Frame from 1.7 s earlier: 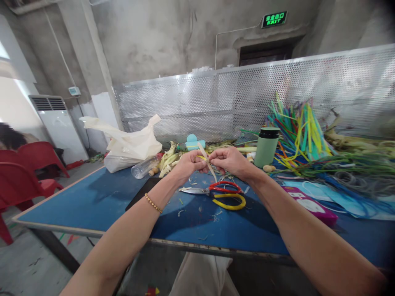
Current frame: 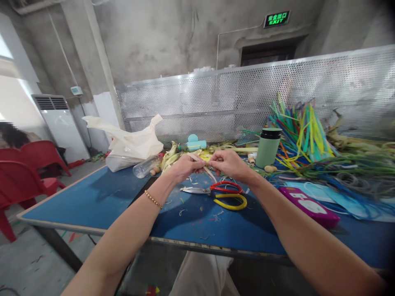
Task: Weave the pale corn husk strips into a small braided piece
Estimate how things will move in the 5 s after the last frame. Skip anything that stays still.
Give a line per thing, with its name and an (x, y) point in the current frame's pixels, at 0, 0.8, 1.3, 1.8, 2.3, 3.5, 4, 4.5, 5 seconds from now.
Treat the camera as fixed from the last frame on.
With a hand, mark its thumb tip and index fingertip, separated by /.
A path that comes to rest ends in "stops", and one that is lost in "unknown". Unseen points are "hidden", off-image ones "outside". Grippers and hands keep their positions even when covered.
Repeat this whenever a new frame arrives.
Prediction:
pale corn husk braid: (205, 164) (204, 157) (206, 158) (205, 156) (206, 154) (208, 158) (209, 161) (206, 162) (202, 159)
left hand: (210, 163)/(205, 168) (207, 158)/(206, 158) (210, 160)/(209, 158) (209, 157)/(206, 156) (209, 157)/(208, 153) (212, 161)/(212, 166) (216, 168)/(211, 170) (210, 163)/(208, 165) (205, 159)/(201, 158)
right hand: (208, 163)/(211, 168) (216, 148)/(215, 151) (209, 159)/(208, 161) (208, 157)/(207, 159) (209, 155)/(207, 157) (209, 156)/(209, 159) (207, 159)/(209, 162) (211, 153)/(209, 157) (204, 162)/(206, 170)

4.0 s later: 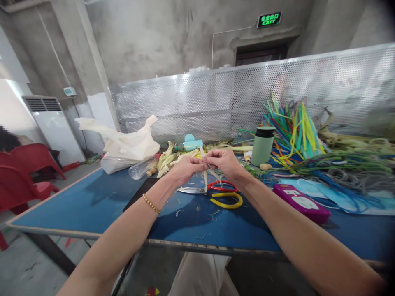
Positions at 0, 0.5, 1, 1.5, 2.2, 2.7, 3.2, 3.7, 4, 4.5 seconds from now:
pale corn husk braid: (204, 161) (201, 162) (198, 159) (199, 157) (200, 154) stops
left hand: (211, 167)/(207, 170) (206, 163)/(203, 165) (200, 159)/(196, 158) (201, 157)/(198, 156) (203, 156)/(200, 154) (203, 157)/(199, 153) (203, 158)/(198, 155) (202, 156)/(199, 150) (205, 157)/(201, 153) (204, 156)/(201, 154)
right hand: (202, 159)/(204, 162) (206, 153)/(205, 157) (199, 162)/(202, 170) (202, 162)/(201, 165) (202, 161)/(201, 164) (201, 162)/(200, 165) (200, 163)/(200, 167) (199, 158)/(201, 163) stops

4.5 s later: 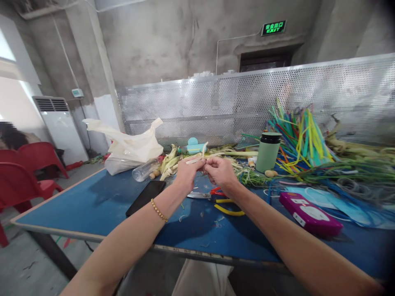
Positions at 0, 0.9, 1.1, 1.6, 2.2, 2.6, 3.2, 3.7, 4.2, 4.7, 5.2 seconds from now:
left hand: (209, 161)/(206, 159) (207, 159)/(207, 158) (207, 159)/(206, 156) (210, 157)/(210, 163) (211, 159)/(209, 162) (207, 155)/(210, 160) (204, 160)/(204, 160) (214, 168)/(213, 166) (214, 168)/(212, 166) (212, 166)/(211, 169) (206, 159)/(209, 163)
right hand: (205, 167)/(206, 168) (202, 166)/(204, 170) (207, 159)/(209, 160) (208, 156)/(209, 158) (207, 158)/(209, 160) (209, 156)/(212, 159) (210, 161)/(206, 157) (212, 156)/(214, 162) stops

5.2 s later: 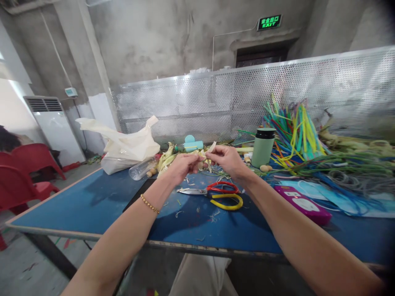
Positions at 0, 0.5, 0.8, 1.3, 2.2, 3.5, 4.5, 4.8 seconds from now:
left hand: (201, 156)/(204, 160) (207, 165)/(208, 166) (208, 163)/(209, 167) (207, 168)/(210, 168) (207, 161)/(206, 166) (203, 158)/(203, 155) (205, 158)/(201, 162) (205, 158)/(204, 159)
right hand: (206, 154)/(207, 158) (205, 155)/(208, 161) (205, 157)/(210, 163) (205, 158)/(209, 164) (208, 150)/(209, 158) (206, 151)/(210, 159) (202, 164)/(202, 169) (206, 153)/(211, 164)

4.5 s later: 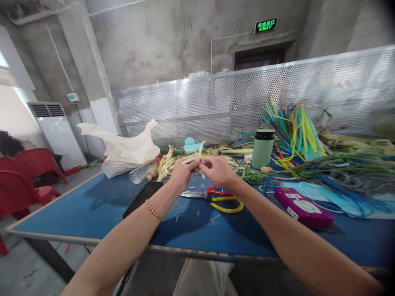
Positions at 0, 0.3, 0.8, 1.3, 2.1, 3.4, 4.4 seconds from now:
pale corn husk braid: (200, 159) (200, 157) (205, 159) (205, 161) (202, 159) (204, 167) (205, 170)
left hand: (204, 161)/(201, 165) (204, 160)/(203, 162) (208, 162)/(209, 164) (208, 163)/(204, 170) (204, 161)/(203, 164) (209, 167)/(207, 170) (211, 171)/(207, 174)
right hand: (202, 167)/(202, 172) (205, 156)/(211, 167) (206, 156)/(208, 159) (205, 158)/(209, 161) (202, 161)/(205, 163) (208, 156)/(207, 159) (202, 163)/(202, 165)

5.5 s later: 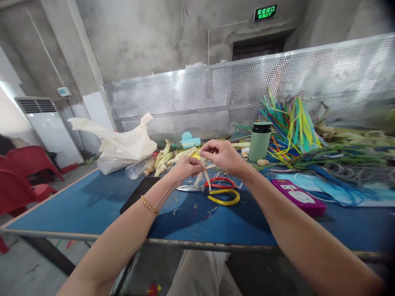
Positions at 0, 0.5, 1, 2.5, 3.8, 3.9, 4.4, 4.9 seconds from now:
pale corn husk braid: (202, 164) (198, 159) (195, 155) (191, 150) (198, 149) (198, 149) (197, 149) (192, 147)
left hand: (208, 169)/(204, 173) (202, 159)/(200, 162) (199, 157)/(197, 158) (195, 150)/(191, 156) (200, 153)/(198, 153) (200, 152)/(198, 153) (201, 153)/(199, 156) (193, 150)/(190, 151)
right hand: (200, 153)/(201, 156) (200, 155)/(199, 156) (201, 153)/(199, 156) (206, 154)/(195, 151) (200, 150)/(202, 153) (200, 150)/(202, 153) (199, 151)/(202, 154) (203, 155)/(201, 157)

